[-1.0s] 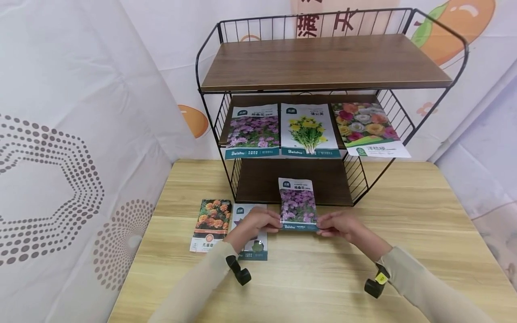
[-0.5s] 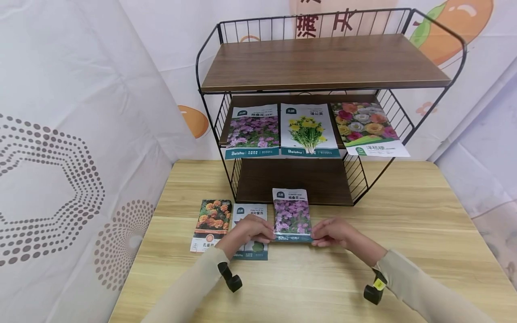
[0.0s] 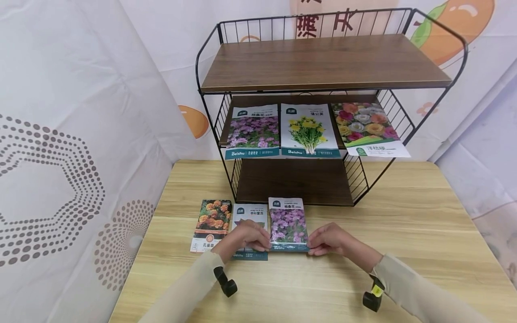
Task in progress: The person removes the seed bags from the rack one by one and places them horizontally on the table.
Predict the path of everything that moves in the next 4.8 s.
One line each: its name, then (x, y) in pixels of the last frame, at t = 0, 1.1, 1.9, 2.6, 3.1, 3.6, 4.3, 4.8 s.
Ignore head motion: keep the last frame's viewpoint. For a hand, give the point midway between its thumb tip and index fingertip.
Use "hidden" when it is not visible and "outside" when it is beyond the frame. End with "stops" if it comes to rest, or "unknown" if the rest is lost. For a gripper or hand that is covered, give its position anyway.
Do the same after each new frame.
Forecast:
left hand: (276, 245) (274, 254) (274, 254) stops

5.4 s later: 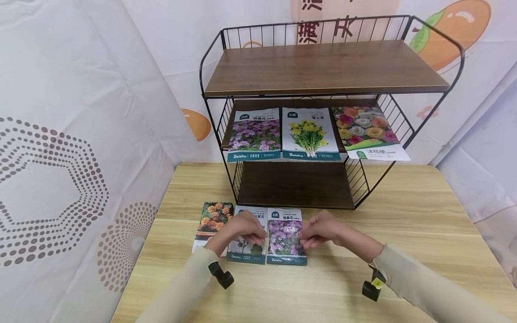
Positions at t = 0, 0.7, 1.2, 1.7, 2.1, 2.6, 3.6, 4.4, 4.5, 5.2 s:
left hand: (270, 238) (246, 181) (235, 160) (232, 155) (233, 152) (233, 150) (233, 150) (232, 150) stops
right hand: (306, 238) (297, 201) (291, 148) (289, 142) (292, 142) (289, 141) (286, 141) (283, 140) (283, 140) (285, 146)

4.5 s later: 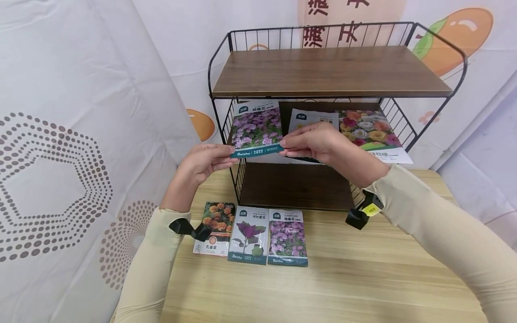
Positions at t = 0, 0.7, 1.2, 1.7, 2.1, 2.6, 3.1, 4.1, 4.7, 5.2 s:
large purple flower seed bag: (257, 129) (259, 132) (258, 138) (256, 152) (255, 169) (262, 189) (275, 198) (309, 204) (315, 211) (320, 221)
left hand: (237, 150) (237, 154) (238, 166) (239, 188) (242, 203) (250, 219) (262, 224) (297, 226) (303, 230) (308, 237)
right hand: (288, 140) (290, 146) (291, 161) (291, 182) (292, 198) (295, 212) (305, 221) (338, 229) (343, 233) (348, 244)

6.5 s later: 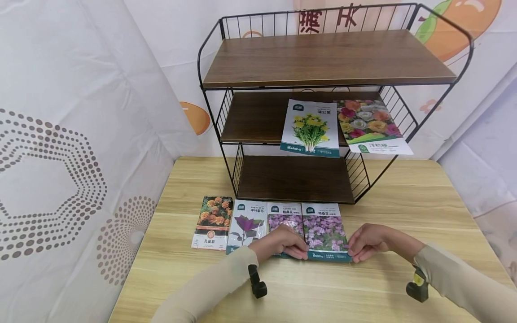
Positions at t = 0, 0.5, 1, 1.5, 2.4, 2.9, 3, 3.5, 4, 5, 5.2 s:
left hand: (314, 251) (313, 252) (312, 252) (313, 251) (314, 252) (314, 253) (314, 252) (314, 252) (314, 244) (302, 179) (293, 161)
right hand: (356, 254) (355, 254) (355, 254) (354, 254) (355, 254) (356, 255) (357, 255) (357, 254) (353, 245) (349, 177) (350, 171)

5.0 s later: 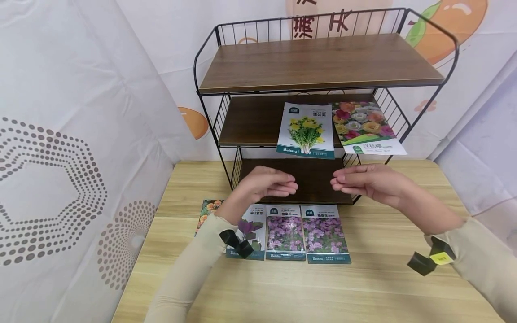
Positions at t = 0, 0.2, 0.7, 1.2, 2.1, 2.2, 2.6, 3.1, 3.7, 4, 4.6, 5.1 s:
yellow dandelion seed bag: (306, 130) (306, 130) (307, 130) (308, 131) (305, 136) (305, 136) (305, 136) (304, 149) (304, 175) (304, 183) (309, 190) (318, 193)
left hand: (298, 180) (289, 162) (285, 146) (287, 145) (285, 154) (285, 155) (284, 160) (283, 174) (285, 197) (287, 204) (294, 211) (305, 214)
right hand: (344, 178) (344, 171) (338, 161) (337, 156) (339, 156) (339, 157) (338, 163) (332, 179) (329, 200) (330, 207) (336, 214) (346, 218)

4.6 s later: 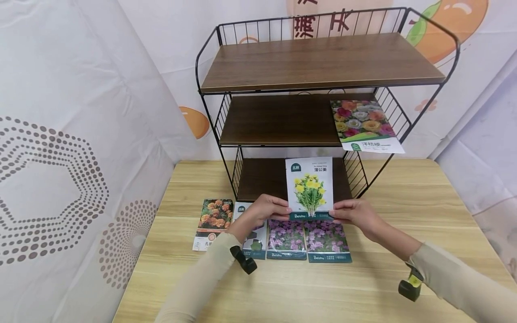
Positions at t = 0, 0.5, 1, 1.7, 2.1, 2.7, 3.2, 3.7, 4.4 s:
yellow dandelion seed bag: (310, 189) (319, 192) (326, 199) (335, 214) (339, 222) (343, 231) (352, 236) (362, 234) (369, 232)
left hand: (296, 210) (306, 213) (314, 219) (324, 233) (329, 239) (333, 247) (341, 252) (351, 250) (357, 247)
right hand: (337, 213) (347, 217) (354, 223) (365, 239) (370, 245) (377, 254) (386, 260) (398, 258) (404, 255)

